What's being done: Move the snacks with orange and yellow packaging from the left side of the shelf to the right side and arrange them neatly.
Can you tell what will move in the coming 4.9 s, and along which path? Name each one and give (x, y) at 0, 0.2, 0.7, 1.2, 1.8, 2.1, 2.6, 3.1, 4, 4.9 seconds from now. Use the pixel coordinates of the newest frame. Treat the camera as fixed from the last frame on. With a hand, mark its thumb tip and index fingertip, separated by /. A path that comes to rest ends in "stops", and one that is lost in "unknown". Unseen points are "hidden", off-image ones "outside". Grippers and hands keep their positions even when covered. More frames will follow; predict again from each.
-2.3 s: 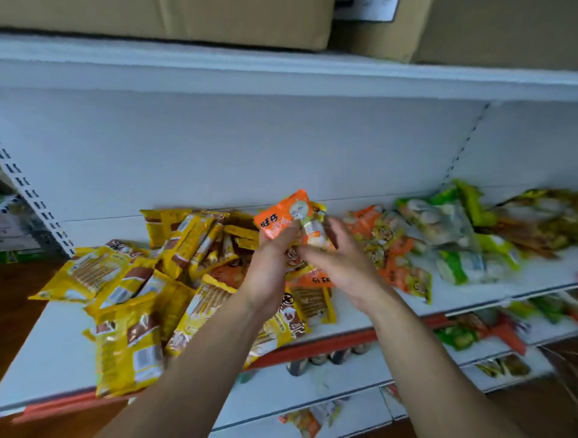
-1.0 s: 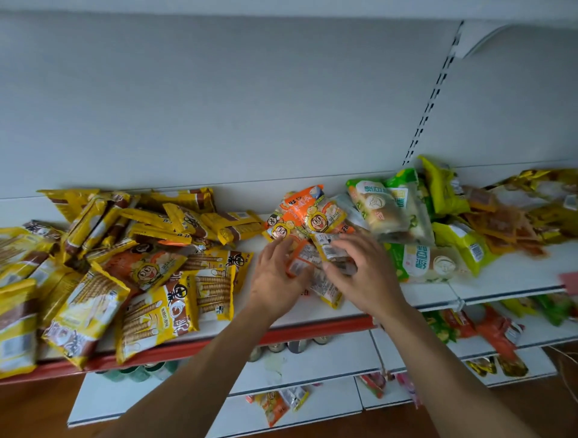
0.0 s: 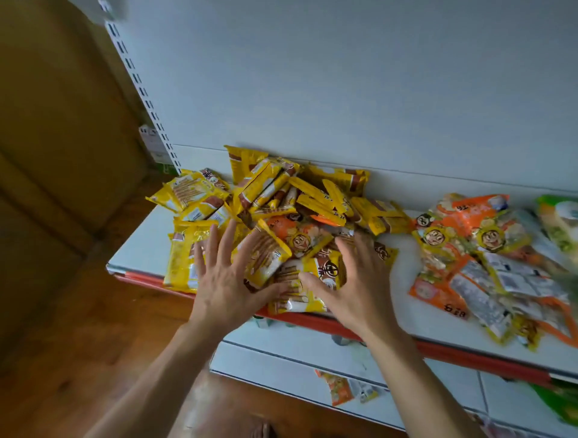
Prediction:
yellow wafer roll packet: (307, 284) (305, 276) (347, 270) (354, 253) (221, 202) (176, 196) (207, 173) (186, 193) stops
yellow wafer roll packet: (262, 255) (251, 254) (230, 249) (211, 241) (199, 241) (179, 235) (221, 181) hidden hidden hidden
orange and yellow snack packet: hidden hidden (265, 268) (265, 268) (265, 268) (265, 268) (270, 275) (293, 253) (241, 228) (239, 227)
left hand: (285, 283)/(258, 229) (256, 274)/(235, 232) (233, 266)/(210, 221) (205, 264)/(200, 221) (149, 199)/(195, 196) (154, 198)/(151, 196) (206, 187)/(177, 149) (218, 240)/(200, 175) (193, 209)/(208, 190) (194, 208)/(210, 192)
right hand: (304, 271)/(336, 235) (299, 275)/(338, 243) (338, 260)/(378, 235) (356, 242)/(426, 221) (208, 196)/(263, 174) (214, 231)/(257, 207) (245, 271)/(270, 250) (269, 256)/(290, 237) (202, 237)/(223, 221) (207, 237)/(224, 224)

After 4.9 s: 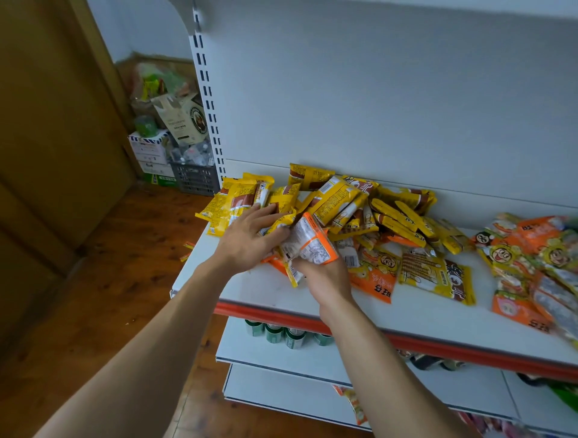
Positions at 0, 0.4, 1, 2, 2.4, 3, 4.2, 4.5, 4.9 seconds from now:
yellow wafer roll packet: (238, 203) (238, 203) (238, 203) (238, 203) (257, 226) (255, 210) (235, 240) stops
orange and yellow snack packet: (307, 246) (382, 266) outside (499, 245) stops
orange and yellow snack packet: (376, 273) (376, 273) (376, 273) (376, 273) (376, 269) (364, 247) (335, 256) (354, 249) (325, 264)
yellow wafer roll packet: hidden hidden hidden hidden hidden hidden (292, 264) (312, 284) (312, 284)
left hand: (286, 228)/(287, 210) (311, 247)/(294, 213) (347, 259)/(315, 230) (364, 272)/(338, 247) (330, 284)/(313, 228) (284, 233)/(278, 202) (284, 255)/(282, 225) (296, 263)/(289, 223) (290, 261)/(294, 250)
right hand: (292, 258)/(304, 244) (356, 283)/(365, 263) (568, 230)/outside (408, 284)/(408, 254) (368, 279)/(367, 261) (378, 243)/(376, 235) (344, 263)/(344, 251) (363, 252)/(363, 246) (334, 282)/(335, 269)

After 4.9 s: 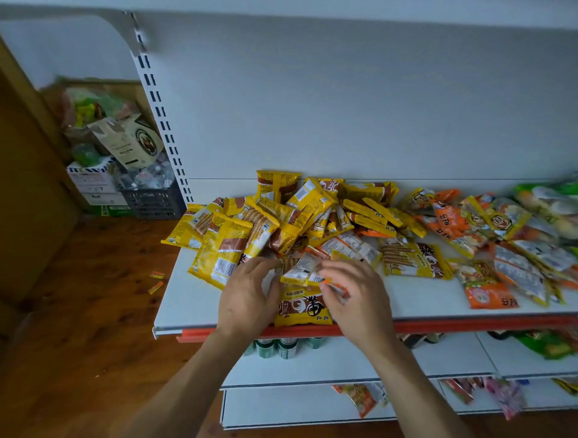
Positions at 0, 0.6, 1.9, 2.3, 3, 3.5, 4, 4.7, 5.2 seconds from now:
orange and yellow snack packet: (312, 269) (314, 274) (383, 256) (493, 210) (445, 193) (455, 195) (457, 190) stops
orange and yellow snack packet: (350, 250) (350, 250) (345, 256) (397, 243) (392, 236) (476, 180) (511, 212) (497, 212) (487, 221)
left hand: (277, 272)/(278, 260) (279, 249)/(268, 213) (336, 257)/(332, 231) (413, 241)/(402, 242) (399, 235)/(391, 237) (467, 181)/(470, 174) (520, 270)/(497, 218) (487, 221)/(476, 211) (356, 226)/(330, 204)
right hand: (323, 284)/(321, 272) (323, 302)/(320, 289) (390, 263)/(392, 255) (506, 219)/(507, 210) (458, 212)/(457, 199) (502, 196)/(491, 191) (527, 239)/(519, 227) (509, 215)/(508, 205) (379, 256)/(370, 244)

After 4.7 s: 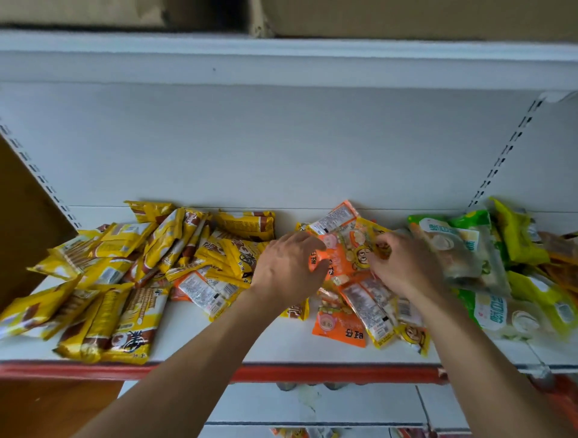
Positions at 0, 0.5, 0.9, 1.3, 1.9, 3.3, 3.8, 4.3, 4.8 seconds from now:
orange and yellow snack packet: (354, 246) (337, 264) stops
orange and yellow cartoon-face snack packets: (206, 292) (206, 292) (187, 288) (186, 299) (245, 258) (197, 281) (203, 286) (206, 281) (222, 252)
orange and yellow snack packet: hidden hidden hidden hidden hidden hidden (177, 262) (170, 251) (147, 215)
yellow wafer roll packet: (163, 239) (163, 239) (167, 235) (167, 232) (186, 240) (190, 318) stops
left hand: (326, 257)/(325, 244) (164, 261)/(155, 236) (170, 270)/(153, 224) (157, 257)/(151, 223) (176, 267)/(170, 234) (181, 266)/(185, 224) (183, 271)/(184, 226) (175, 254)/(173, 221) (144, 205)/(135, 198)
right hand: (367, 249)/(374, 238) (204, 293)/(205, 279) (169, 298)/(186, 273) (191, 281)/(190, 272) (234, 240)/(237, 230) (215, 272)/(210, 260) (222, 278)/(217, 266) (224, 267)/(220, 254) (238, 246)/(231, 234)

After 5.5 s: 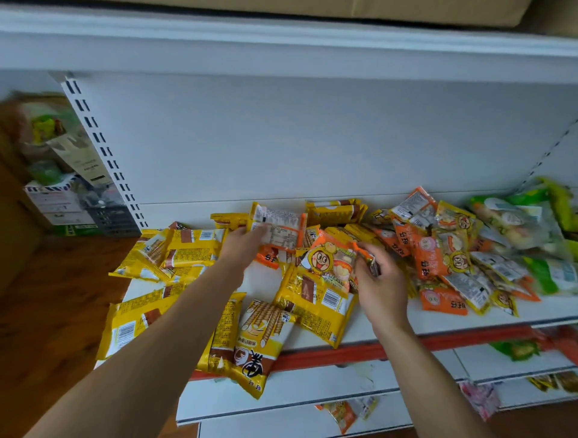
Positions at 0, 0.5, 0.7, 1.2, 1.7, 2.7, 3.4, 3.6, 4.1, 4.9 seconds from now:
orange and yellow cartoon-face snack packets: (331, 259) (327, 262) (330, 257) (374, 239) (491, 195) (467, 243) (472, 242) (476, 242) (472, 239) hidden
orange and yellow snack packet: (278, 228) (288, 228) (289, 223) (323, 198) (430, 187) (421, 201) (429, 206) stops
left hand: (263, 225)/(265, 233) (276, 222)/(267, 230) (275, 214)/(277, 225) (316, 197)/(315, 192) (440, 193)/(447, 175) (482, 252)/(453, 218) (488, 250)/(459, 216) (492, 249)/(463, 216) (486, 246)/(457, 214) (411, 236)/(404, 226)
right hand: (356, 253)/(352, 243) (354, 252)/(350, 243) (358, 249)/(354, 240) (403, 237)/(406, 226) (531, 193)/(535, 178) (487, 239)/(485, 224) (494, 238)/(493, 223) (499, 238)/(498, 223) (491, 235)/(496, 215) (413, 209)/(409, 201)

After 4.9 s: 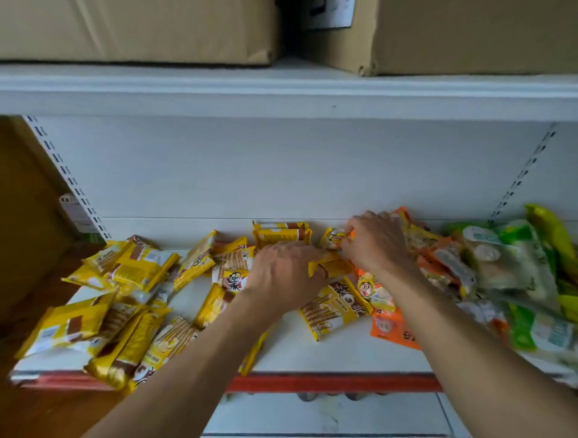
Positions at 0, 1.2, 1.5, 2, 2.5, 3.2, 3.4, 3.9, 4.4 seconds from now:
orange and yellow cartoon-face snack packets: hidden hidden hidden (211, 252) (218, 257) (213, 196) (223, 189) (252, 287) (239, 308)
yellow wafer roll packet: (221, 316) (221, 316) (221, 316) (221, 316) (221, 316) (221, 316) (248, 375) (259, 340) hidden
yellow wafer roll packet: (195, 260) (195, 260) (195, 260) (163, 261) (182, 271) (169, 256) (158, 262) (158, 262) hidden
left hand: (323, 263)/(323, 252) (169, 295)/(152, 256) (186, 280)/(176, 252) (143, 270)/(147, 264) (167, 285)/(176, 276) (171, 285)/(172, 246) (222, 373)/(233, 299) (241, 322)/(240, 270) (230, 239)/(243, 236)
right hand: (347, 235)/(347, 227) (202, 278)/(217, 261) (214, 250)/(227, 243) (220, 258)/(226, 255) (234, 250)/(235, 245) (210, 188)/(224, 178) (223, 173)/(242, 167) (255, 281)/(266, 269) (246, 311)/(257, 294)

